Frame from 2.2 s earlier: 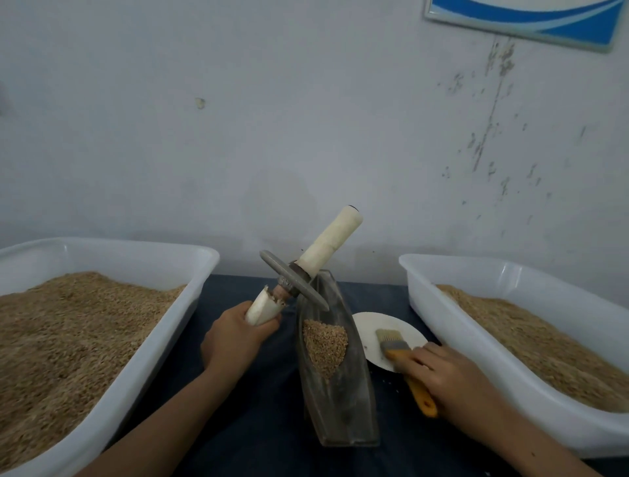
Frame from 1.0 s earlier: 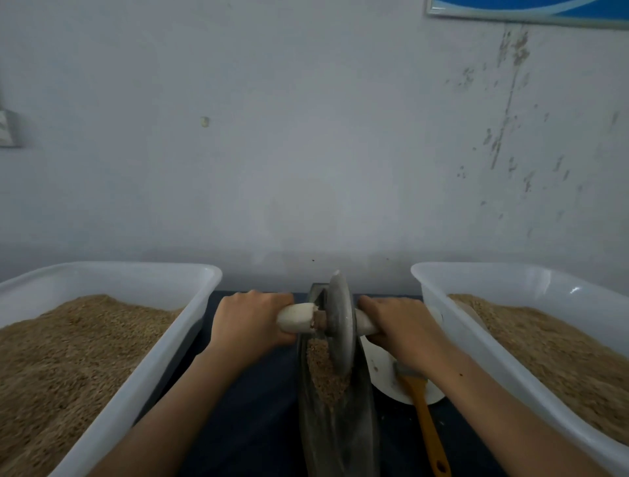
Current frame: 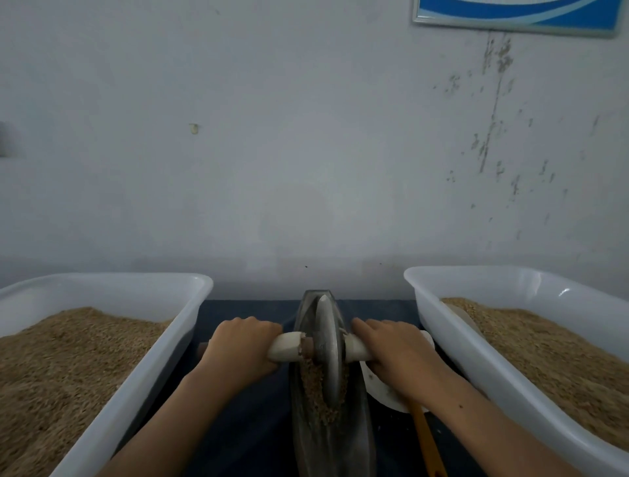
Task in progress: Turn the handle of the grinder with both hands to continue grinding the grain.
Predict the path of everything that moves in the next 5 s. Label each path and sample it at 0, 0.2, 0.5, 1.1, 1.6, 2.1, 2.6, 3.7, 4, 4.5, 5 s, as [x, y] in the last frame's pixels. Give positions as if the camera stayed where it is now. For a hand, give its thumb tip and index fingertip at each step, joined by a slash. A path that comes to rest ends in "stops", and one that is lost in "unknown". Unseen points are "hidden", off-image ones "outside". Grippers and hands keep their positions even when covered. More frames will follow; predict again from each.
metal grinding wheel with white handles: [328, 348] [330, 339] [324, 342] [322, 337] [326, 349] [326, 345] [327, 336] [329, 351] [326, 336] [328, 350] [326, 344]
left hand: [283, 348]/[279, 333] [285, 339]/[281, 327] [282, 349]/[281, 333] [285, 337]/[280, 328] [275, 372]/[275, 348] [278, 358]/[278, 336] [283, 335]/[280, 323] [280, 368]/[280, 341] [282, 337]/[279, 326] [279, 366]/[278, 343] [281, 355]/[278, 336]
right hand: [358, 351]/[348, 331] [359, 342]/[349, 324] [361, 341]/[347, 327] [352, 330]/[346, 322] [370, 353]/[348, 338] [372, 351]/[354, 340] [368, 335]/[356, 324] [375, 364]/[357, 349] [369, 334]/[356, 326] [373, 362]/[353, 347] [369, 350]/[350, 339]

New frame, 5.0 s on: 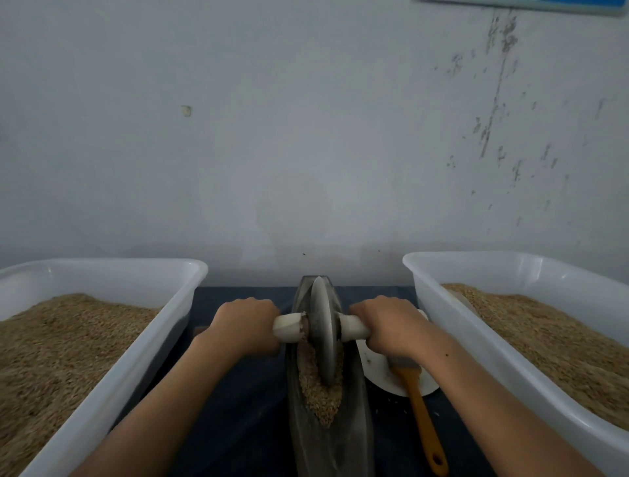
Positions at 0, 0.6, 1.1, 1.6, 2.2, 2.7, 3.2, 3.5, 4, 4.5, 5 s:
left hand: [278, 340]/[275, 321] [281, 331]/[277, 311] [282, 327]/[278, 312] [276, 349]/[275, 326] [277, 350]/[275, 326] [278, 329]/[276, 311] [276, 316]/[277, 303] [272, 349]/[274, 323] [278, 324]/[276, 311] [278, 335]/[275, 316] [277, 350]/[272, 322]
right hand: [367, 334]/[348, 324] [366, 323]/[353, 318] [367, 326]/[352, 319] [369, 340]/[350, 326] [373, 343]/[354, 329] [367, 329]/[351, 318] [367, 318]/[354, 308] [371, 345]/[355, 329] [365, 323]/[351, 311] [368, 333]/[352, 322] [370, 341]/[354, 329]

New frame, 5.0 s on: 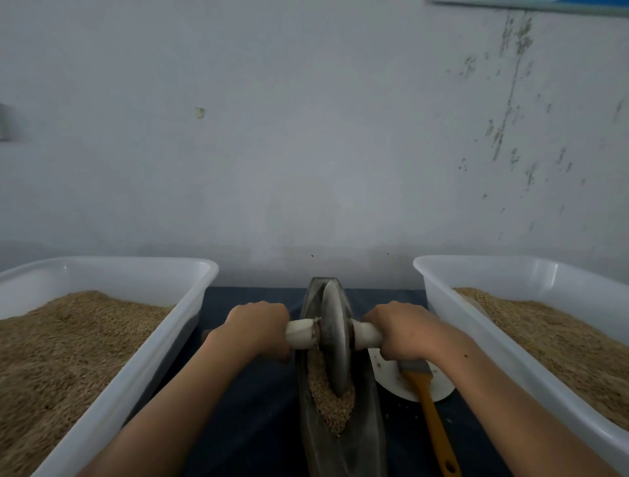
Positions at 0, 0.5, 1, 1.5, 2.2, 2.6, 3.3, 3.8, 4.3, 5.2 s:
metal grinding wheel with white handles: [335, 335] [334, 324] [333, 323] [335, 337] [335, 335] [333, 327] [334, 327] [334, 322] [334, 332] [334, 323]
left hand: [286, 350]/[281, 323] [289, 326]/[286, 310] [290, 321]/[287, 309] [284, 356]/[282, 334] [286, 352]/[282, 327] [287, 332]/[284, 313] [286, 331]/[282, 314] [291, 322]/[286, 309] [286, 347]/[281, 323] [288, 320]/[285, 308]
right hand: [380, 344]/[364, 331] [376, 327]/[363, 318] [378, 326]/[365, 317] [381, 350]/[366, 335] [382, 351]/[367, 336] [380, 336]/[363, 325] [378, 334]/[361, 323] [375, 326]/[359, 318] [378, 339]/[360, 330] [377, 327]/[362, 317]

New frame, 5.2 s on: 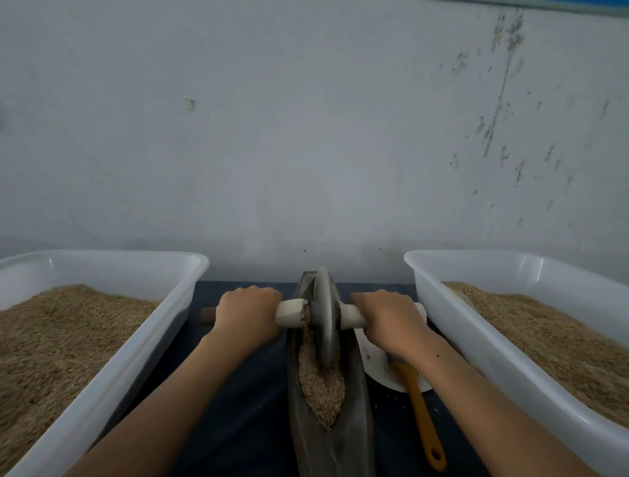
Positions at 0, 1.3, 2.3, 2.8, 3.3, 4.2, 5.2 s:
metal grinding wheel with white handles: [324, 316] [325, 316] [323, 328] [325, 318] [325, 316] [323, 318] [325, 329]
left hand: [279, 314]/[276, 301] [278, 320]/[278, 302] [272, 350]/[268, 328] [276, 322]/[273, 307] [278, 320]/[275, 305] [275, 323]/[273, 307] [269, 351]/[265, 338]
right hand: [367, 319]/[352, 311] [365, 318]/[352, 315] [369, 335]/[356, 323] [366, 323]/[352, 315] [364, 319]/[352, 313] [366, 322]/[354, 313] [372, 342]/[361, 329]

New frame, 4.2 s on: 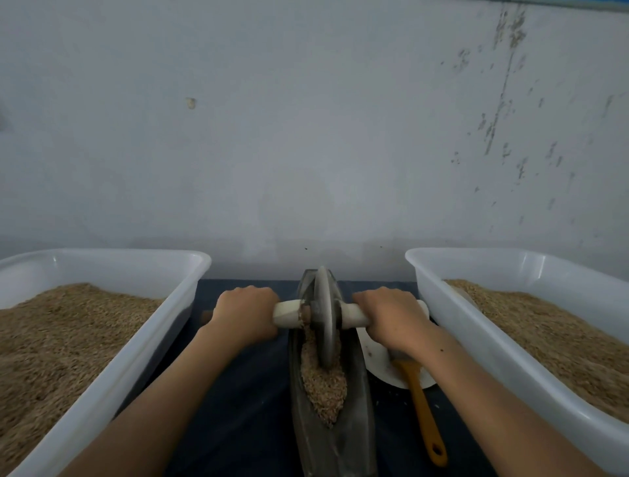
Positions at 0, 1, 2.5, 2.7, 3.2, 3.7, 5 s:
metal grinding wheel with white handles: [324, 316] [327, 327] [326, 317] [326, 318] [328, 315] [331, 327] [328, 330]
left hand: [277, 321]/[275, 305] [271, 348]/[267, 336] [275, 321]/[271, 308] [273, 327]/[270, 309] [273, 318]/[271, 303] [269, 346]/[265, 328] [266, 352]/[262, 343]
right hand: [367, 319]/[355, 310] [374, 340]/[362, 327] [371, 321]/[359, 316] [371, 322]/[360, 317] [372, 318]/[360, 315] [379, 342]/[363, 329] [377, 345]/[359, 331]

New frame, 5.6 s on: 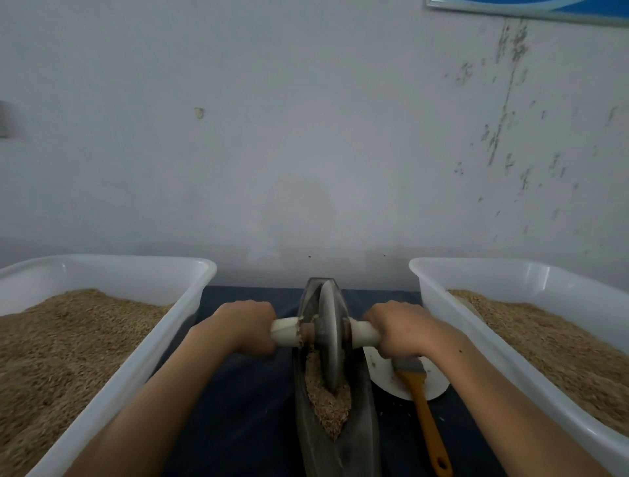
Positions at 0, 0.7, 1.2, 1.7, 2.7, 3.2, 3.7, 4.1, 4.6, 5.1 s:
left hand: [272, 349]/[270, 331] [272, 350]/[269, 334] [278, 320]/[276, 307] [275, 346]/[270, 322] [279, 331]/[275, 314] [278, 326]/[275, 313] [271, 357]/[266, 346] [276, 327]/[276, 313] [274, 325]/[275, 311] [270, 356]/[267, 346]
right hand: [379, 346]/[365, 333] [377, 344]/[366, 333] [374, 323]/[362, 321] [377, 345]/[366, 334] [376, 336]/[362, 326] [374, 330]/[361, 322] [382, 352]/[368, 339] [375, 331]/[362, 324] [376, 331]/[366, 326] [383, 348]/[368, 338]

